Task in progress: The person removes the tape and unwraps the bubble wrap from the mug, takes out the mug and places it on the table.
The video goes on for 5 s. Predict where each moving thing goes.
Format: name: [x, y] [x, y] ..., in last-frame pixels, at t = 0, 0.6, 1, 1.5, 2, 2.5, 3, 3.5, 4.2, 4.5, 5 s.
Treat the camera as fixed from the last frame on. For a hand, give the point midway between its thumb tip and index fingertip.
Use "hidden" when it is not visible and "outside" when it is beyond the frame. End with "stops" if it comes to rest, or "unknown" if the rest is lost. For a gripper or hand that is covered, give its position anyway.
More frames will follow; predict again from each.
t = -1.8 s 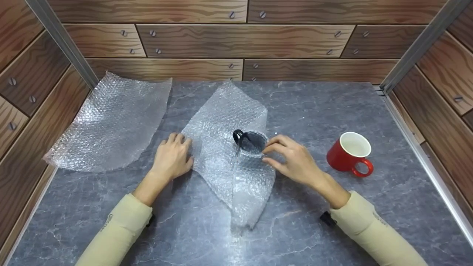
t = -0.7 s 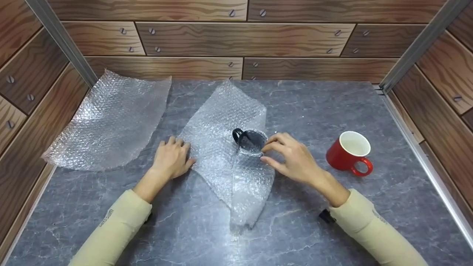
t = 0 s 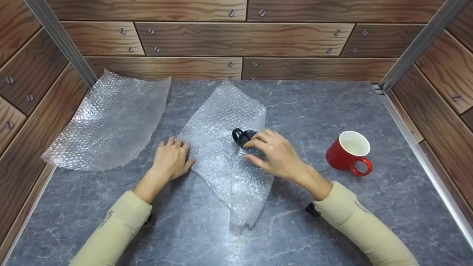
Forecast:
right hand: [252, 155] [244, 156] [244, 156] [245, 156] [248, 156] [254, 155] [262, 157] [267, 159] [286, 158] [294, 156] [297, 161]

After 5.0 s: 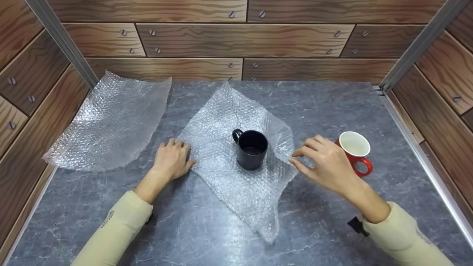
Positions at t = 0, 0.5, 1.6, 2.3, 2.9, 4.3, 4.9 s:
clear bubble wrap sheet: [238, 155] [241, 157] [245, 158] [247, 159] stops
left hand: [200, 157] [200, 157] [200, 157] [200, 157] [200, 157] [241, 184] [240, 187]
right hand: [297, 162] [297, 167] [306, 166] [310, 175] [309, 184] [306, 185] [286, 164]

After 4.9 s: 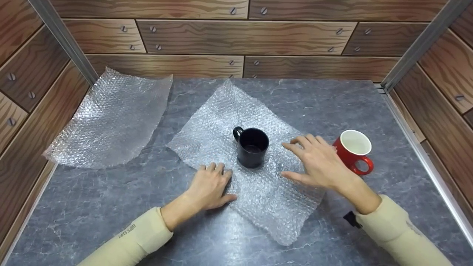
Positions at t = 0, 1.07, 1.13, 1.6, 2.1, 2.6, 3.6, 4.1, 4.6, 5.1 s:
black mug: [252, 147] [252, 147] [252, 147] [253, 147] [252, 147] [252, 146] [261, 141] [269, 138] [280, 134] [289, 132]
clear bubble wrap sheet: [249, 159] [249, 159] [249, 159] [249, 159] [249, 159] [249, 159] [242, 158] [235, 157] [228, 154] [220, 150]
left hand: [241, 185] [241, 185] [241, 185] [241, 185] [241, 185] [239, 184] [219, 178] [210, 172] [199, 163] [193, 157]
right hand: [287, 162] [262, 143] [261, 144] [259, 148] [258, 149] [257, 151] [266, 147] [274, 142] [283, 139] [292, 137]

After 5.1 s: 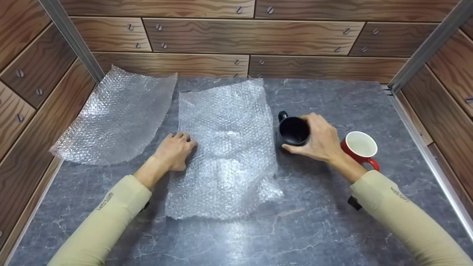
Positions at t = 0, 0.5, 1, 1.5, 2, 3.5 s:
clear bubble wrap sheet: [224, 149] [222, 144] [222, 144] [222, 144] [221, 144] [216, 129]
left hand: [197, 156] [195, 150] [211, 164] [221, 183] [225, 191] [216, 172]

